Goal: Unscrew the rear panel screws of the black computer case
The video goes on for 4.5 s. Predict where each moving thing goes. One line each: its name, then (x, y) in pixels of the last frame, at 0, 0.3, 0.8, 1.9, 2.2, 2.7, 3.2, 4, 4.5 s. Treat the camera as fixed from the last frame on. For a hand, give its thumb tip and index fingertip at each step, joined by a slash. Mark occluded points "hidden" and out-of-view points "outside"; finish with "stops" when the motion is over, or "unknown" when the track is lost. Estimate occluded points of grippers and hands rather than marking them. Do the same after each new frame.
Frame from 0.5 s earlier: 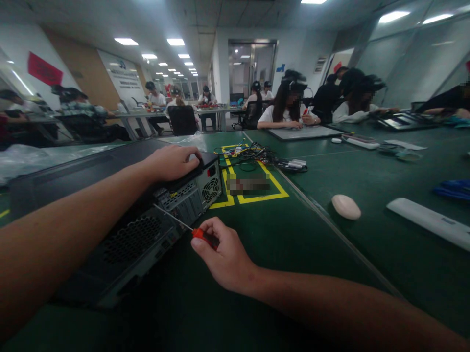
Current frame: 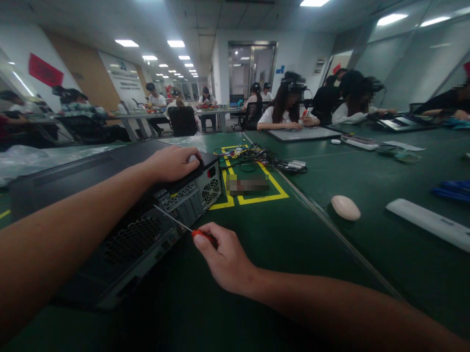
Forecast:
right hand: (195, 236)/(194, 241) (191, 247)/(199, 239) (192, 244)/(198, 239) (193, 239)/(193, 237) (193, 247)/(199, 238) (194, 245)/(199, 240) (193, 244)/(198, 239) (194, 242)/(198, 241) (196, 236)/(196, 245)

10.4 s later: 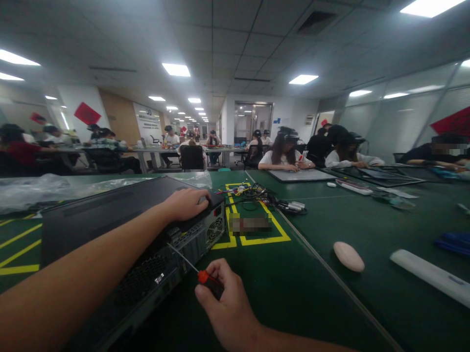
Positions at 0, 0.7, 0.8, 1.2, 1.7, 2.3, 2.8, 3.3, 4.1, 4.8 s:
right hand: (200, 290)/(204, 282) (198, 284)/(201, 281) (199, 282)/(201, 281) (196, 287)/(201, 277) (197, 286)/(203, 280) (199, 282)/(200, 280) (196, 288)/(204, 278) (198, 285)/(202, 280) (197, 284)/(203, 280) (199, 278)/(197, 280)

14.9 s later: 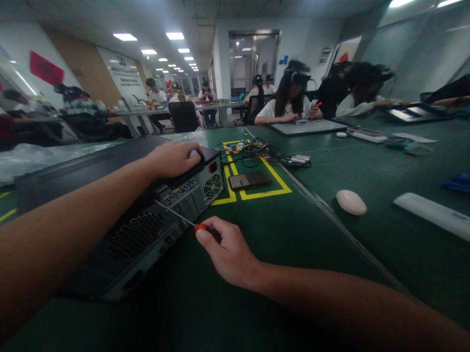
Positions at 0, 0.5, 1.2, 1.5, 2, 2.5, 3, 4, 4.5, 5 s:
orange and black screwdriver: (195, 226) (195, 226) (195, 225) (196, 225) (195, 225) (195, 225) (196, 225) (200, 226) (193, 270) hidden
left hand: (200, 157)/(200, 156) (199, 158)/(201, 156) (199, 158)/(201, 156) (199, 157)/(201, 156) (199, 157)/(201, 156) (199, 158)/(201, 156) (199, 158)/(201, 156) (200, 158)/(201, 156) (246, 173)/(250, 157) (253, 193)/(258, 165)
right hand: (197, 231)/(197, 237) (195, 237)/(202, 232) (194, 237)/(201, 232) (195, 236)/(200, 232) (197, 231)/(196, 235) (195, 237)/(201, 232) (196, 237)/(200, 233) (201, 232)/(203, 239) (197, 276)/(202, 262) (258, 295)/(236, 255)

